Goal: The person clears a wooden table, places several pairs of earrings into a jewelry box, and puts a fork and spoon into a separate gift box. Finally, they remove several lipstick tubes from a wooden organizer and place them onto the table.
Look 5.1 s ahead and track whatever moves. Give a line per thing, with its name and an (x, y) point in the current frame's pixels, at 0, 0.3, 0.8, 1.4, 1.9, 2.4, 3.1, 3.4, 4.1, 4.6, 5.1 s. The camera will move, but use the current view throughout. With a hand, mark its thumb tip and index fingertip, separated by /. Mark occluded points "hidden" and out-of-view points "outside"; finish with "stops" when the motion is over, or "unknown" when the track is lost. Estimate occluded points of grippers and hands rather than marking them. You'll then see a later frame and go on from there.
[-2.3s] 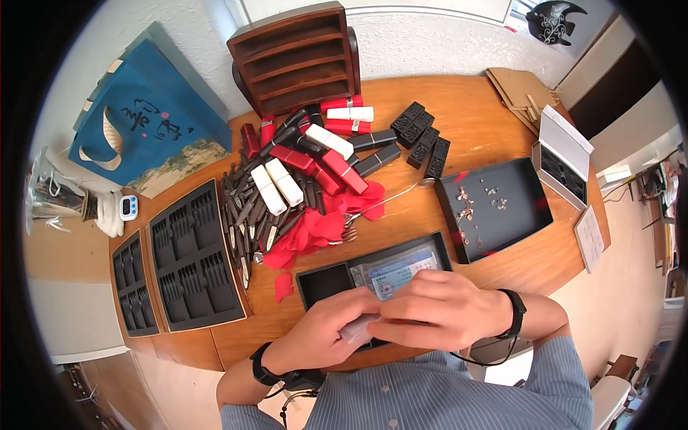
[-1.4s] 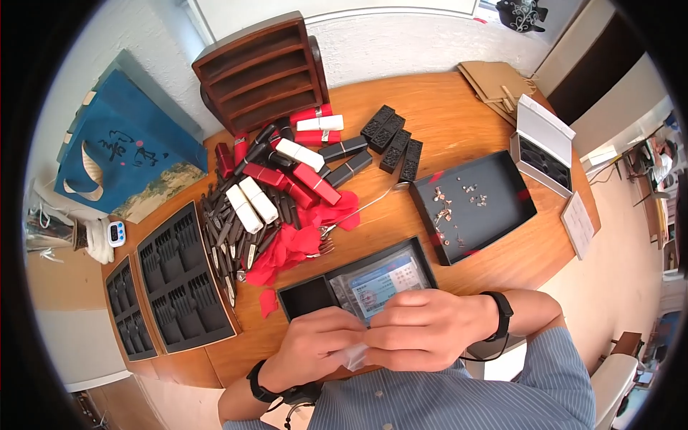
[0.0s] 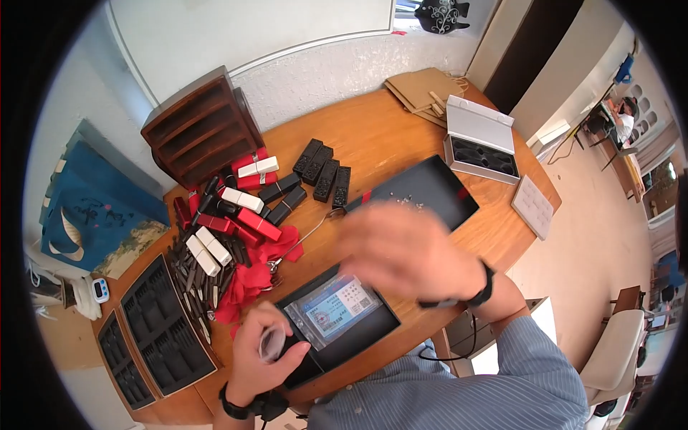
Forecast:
small clear plastic bag: (272, 343) (314, 311) (322, 317) (323, 312) stops
tiny earring piece: hidden hidden hidden (379, 217) (332, 305) hidden hidden hidden hidden hidden hidden
tiny earring piece: hidden hidden hidden hidden hidden hidden hidden hidden (378, 225) (320, 304) hidden
left hand: (307, 344)/(284, 333) (336, 315)/(320, 302) (348, 333)/(327, 312) (347, 326)/(326, 307) (348, 322)/(330, 300) (347, 324)/(330, 302) (340, 321)/(328, 311) (339, 322)/(328, 312) (341, 321)/(329, 311) (344, 322)/(331, 300) (343, 320)/(330, 311)
right hand: (355, 279)/(355, 255) (409, 199)/(406, 191) (401, 203)/(402, 198) (384, 218)/(383, 213) (344, 306)/(336, 302) (338, 318)/(323, 315) (427, 199)/(431, 188) (429, 205)/(429, 197) (387, 227)/(388, 223) (338, 312)/(324, 301) (413, 202)/(416, 194)

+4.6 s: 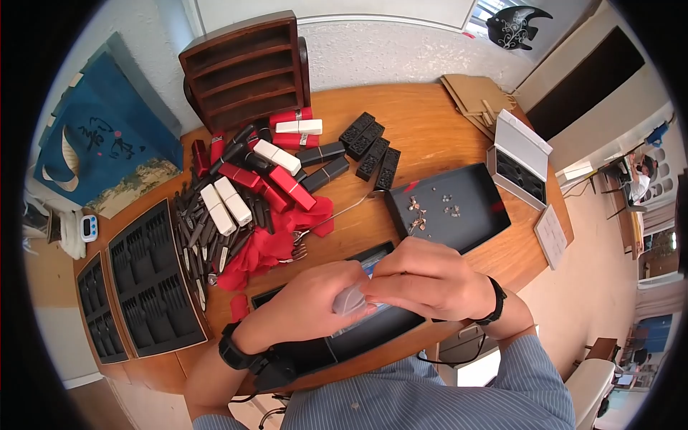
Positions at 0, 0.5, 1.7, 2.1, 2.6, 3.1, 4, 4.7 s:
tiny earring piece: hidden hidden hidden (416, 208) (361, 298) hidden hidden hidden
right hand: (378, 303)/(370, 290) (459, 204)/(463, 196) (462, 197)/(461, 194) (428, 219)/(430, 209) (376, 313)/(366, 298) (403, 257)/(405, 246) (433, 214)/(432, 209) (434, 215)/(433, 209)

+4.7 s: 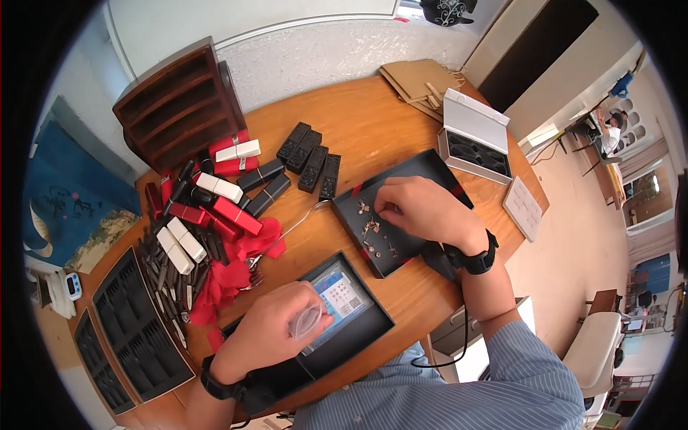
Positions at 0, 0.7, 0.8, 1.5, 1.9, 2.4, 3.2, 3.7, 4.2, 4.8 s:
tiny earring piece: hidden hidden hidden hidden hidden hidden (379, 217) (323, 322) hidden hidden
right hand: (386, 214)/(383, 208) (386, 218)/(379, 209) (379, 222)/(371, 213) (382, 225)/(382, 216) (381, 219)/(381, 215) (389, 237)/(389, 229) (386, 220)/(385, 212) (334, 326)/(329, 321) (321, 330)/(309, 323) (387, 199)/(390, 195)

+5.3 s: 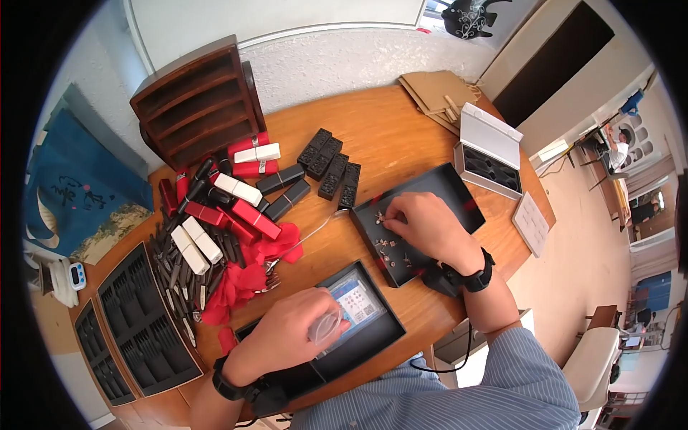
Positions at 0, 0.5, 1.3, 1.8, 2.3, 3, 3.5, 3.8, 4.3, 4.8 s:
tiny earring piece: hidden (379, 223) (331, 316) hidden hidden hidden hidden hidden hidden hidden
right hand: (390, 223)/(393, 221) (391, 231)/(392, 226) (345, 324)/(334, 312) (389, 228)/(391, 222) (382, 244)/(379, 239) (389, 231)/(392, 226) (365, 283)/(364, 277) (348, 325)/(339, 313) (361, 289)/(356, 278) (433, 198)/(432, 197)

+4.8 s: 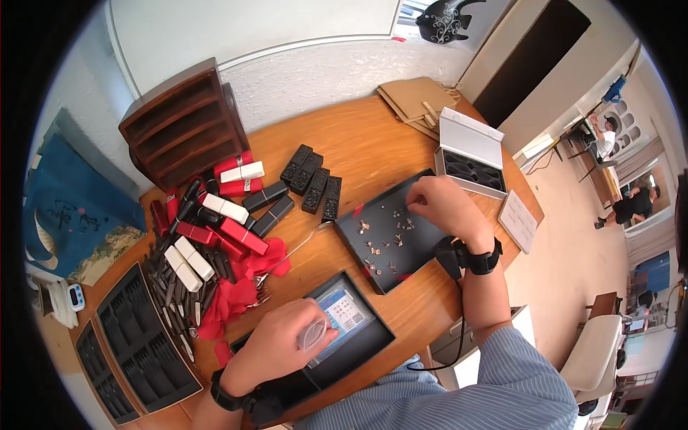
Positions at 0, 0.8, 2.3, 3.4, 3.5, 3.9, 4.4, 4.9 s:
right hand: (415, 205)/(414, 203) (406, 209)/(406, 208) (332, 332)/(319, 319) (405, 222)/(404, 219) (404, 223)/(403, 220) (405, 227)/(405, 224) (411, 226)/(411, 223) (411, 214)/(410, 215)

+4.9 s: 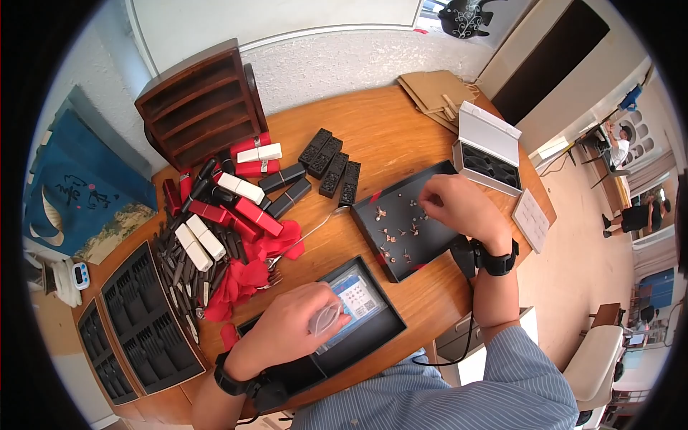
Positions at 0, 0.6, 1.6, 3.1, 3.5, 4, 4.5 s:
right hand: (428, 204)/(427, 204) (421, 203)/(420, 202) (402, 224)/(404, 221) (428, 201)/(427, 197) (422, 199)/(424, 200) (399, 209)/(404, 202) (347, 323)/(336, 314)

